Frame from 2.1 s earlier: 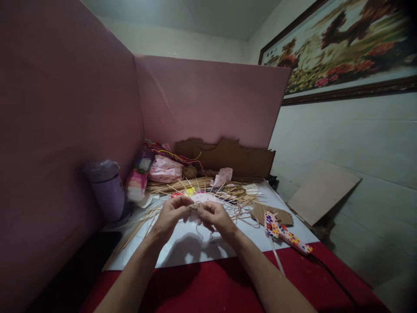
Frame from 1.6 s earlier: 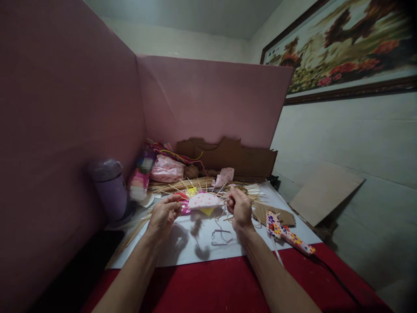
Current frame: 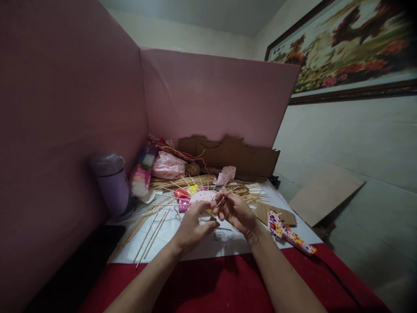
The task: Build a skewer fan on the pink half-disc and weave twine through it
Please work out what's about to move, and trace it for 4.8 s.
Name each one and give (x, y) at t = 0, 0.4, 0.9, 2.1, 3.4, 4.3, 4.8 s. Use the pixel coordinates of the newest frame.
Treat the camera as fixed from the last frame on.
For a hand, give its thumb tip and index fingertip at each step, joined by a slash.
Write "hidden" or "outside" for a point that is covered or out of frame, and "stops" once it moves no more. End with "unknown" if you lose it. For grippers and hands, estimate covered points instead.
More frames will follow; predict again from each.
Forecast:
length of jute twine: (214, 207) (211, 197) (195, 212) (205, 212) (210, 186) (218, 188) (229, 269)
left hand: (216, 222)/(217, 213) (202, 204)/(202, 206) (188, 195)/(190, 197) (194, 193)/(198, 203) (192, 183)/(189, 189) (180, 189)/(175, 196) (235, 223)/(227, 237)
right hand: (221, 189)/(217, 199) (251, 180)/(246, 183) (216, 199)/(214, 195) (222, 198)/(222, 197) (239, 177)/(242, 185) (354, 191)/(336, 218) (250, 232)/(251, 248)

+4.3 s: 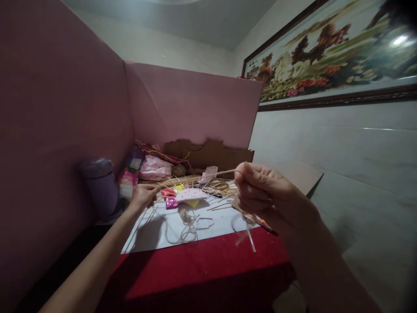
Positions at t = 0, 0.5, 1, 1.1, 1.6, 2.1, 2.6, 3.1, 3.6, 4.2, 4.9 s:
length of jute twine: (193, 180) (197, 230) (186, 234) (193, 244) (187, 223) (194, 238) (187, 227) (188, 232) stops
left hand: (165, 187)/(161, 193) (202, 201)/(198, 213) (178, 212)/(177, 209) (204, 227)/(207, 217) (215, 247)/(202, 259) (198, 209)/(204, 201) (180, 188)/(178, 194) (179, 202)/(177, 203) (177, 203)/(178, 203) (178, 200)/(182, 201) (180, 202)/(182, 204)
right hand: (242, 166)/(241, 182) (209, 202)/(212, 216) (212, 228)/(222, 239) (203, 229)/(213, 241) (222, 215)/(223, 232) (206, 207)/(208, 218) (206, 178)/(210, 190) (208, 189)/(212, 199) (202, 193)/(208, 198) (207, 191)/(209, 196) (200, 202)/(204, 204)

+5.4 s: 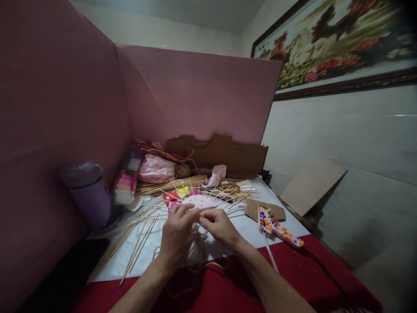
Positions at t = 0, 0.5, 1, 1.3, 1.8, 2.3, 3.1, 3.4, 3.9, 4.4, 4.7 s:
length of jute twine: (197, 243) (197, 243) (196, 247) (195, 248) (199, 248) (203, 251) (197, 246) stops
left hand: (194, 217)/(202, 212) (198, 214)/(194, 221) (193, 211)/(191, 210) (189, 207)/(188, 207) (171, 201)/(169, 203) (205, 217)/(202, 222) (176, 212)/(177, 215) (177, 213)/(179, 212) (177, 215)/(177, 217) stops
right hand: (197, 218)/(202, 228) (200, 213)/(204, 215) (201, 211)/(204, 215) (202, 209)/(204, 215) (210, 208)/(214, 217) (216, 198)/(214, 206) (222, 205)/(225, 207) (222, 201)/(228, 206) (222, 201)/(227, 204) (225, 204)/(226, 205) (225, 204)/(227, 205)

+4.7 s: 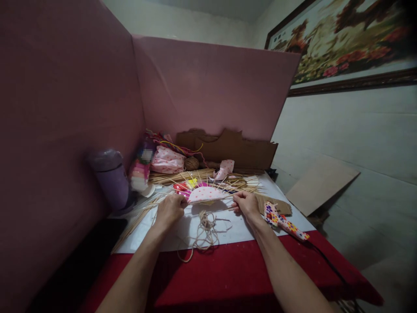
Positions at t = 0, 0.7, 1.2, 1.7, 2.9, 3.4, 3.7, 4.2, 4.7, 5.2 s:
left hand: (185, 203)/(187, 206) (188, 202)/(188, 203) (190, 198)/(192, 201) (188, 197)/(192, 203) (189, 193)/(188, 197) (187, 202)/(189, 205) (184, 205)/(187, 207) (185, 203)/(186, 205) stops
right hand: (232, 196)/(234, 197) (230, 192)/(234, 195) (238, 186)/(239, 188) (240, 186)/(242, 188) (232, 189)/(234, 191) (229, 195)/(233, 199) (228, 197)/(230, 198) stops

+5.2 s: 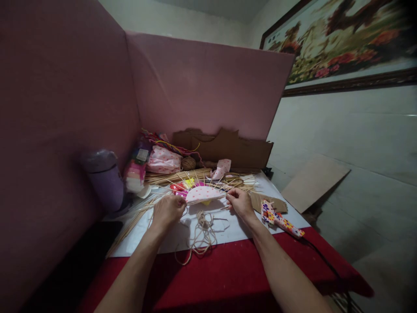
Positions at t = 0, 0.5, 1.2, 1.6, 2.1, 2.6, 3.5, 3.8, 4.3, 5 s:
length of jute twine: (203, 232) (202, 228) (208, 230) (211, 233) (210, 232) (213, 231) (209, 232) stops
left hand: (184, 203)/(186, 204) (193, 213)/(196, 217) (213, 207)/(211, 210) (214, 209)/(211, 212) (211, 209)/(208, 212) (214, 210)/(211, 210) (210, 211)/(208, 213) (213, 213)/(207, 217) (212, 209)/(209, 214) (209, 211)/(212, 208)
right hand: (227, 195)/(227, 195) (231, 189)/(233, 188) (213, 205)/(215, 203) (212, 204)/(214, 205) (216, 200)/(216, 200) (215, 203)/(214, 203) (212, 207)/(211, 209) (211, 208)/(210, 211) (211, 205)/(207, 205) (210, 208)/(210, 201)

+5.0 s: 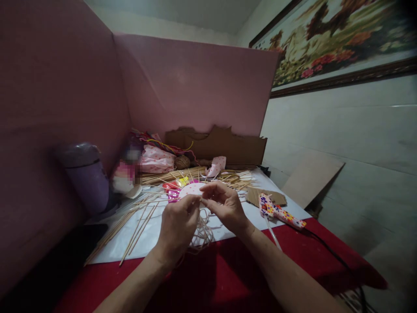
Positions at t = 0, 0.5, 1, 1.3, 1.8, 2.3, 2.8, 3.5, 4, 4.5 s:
length of jute twine: (202, 228) (199, 231) (193, 235) (192, 236) (192, 236) (197, 222) (196, 231) (199, 234) (204, 230) (203, 233)
left hand: (201, 204)/(205, 201) (209, 206)/(207, 208) (211, 201)/(206, 207) (210, 201)/(209, 201) (208, 201)/(204, 201) (201, 203)/(195, 206) (196, 193)/(189, 189) (214, 206)/(205, 200) (207, 205)/(207, 208) (204, 205)/(203, 211)
right hand: (202, 200)/(201, 192) (205, 199)/(205, 192) (206, 197)/(208, 192) (206, 193)/(208, 189) (211, 188)/(212, 185) (213, 188)/(214, 183) (213, 190)/(214, 185) (209, 195)/(208, 190) (206, 195)/(207, 191) (204, 196)/(204, 193)

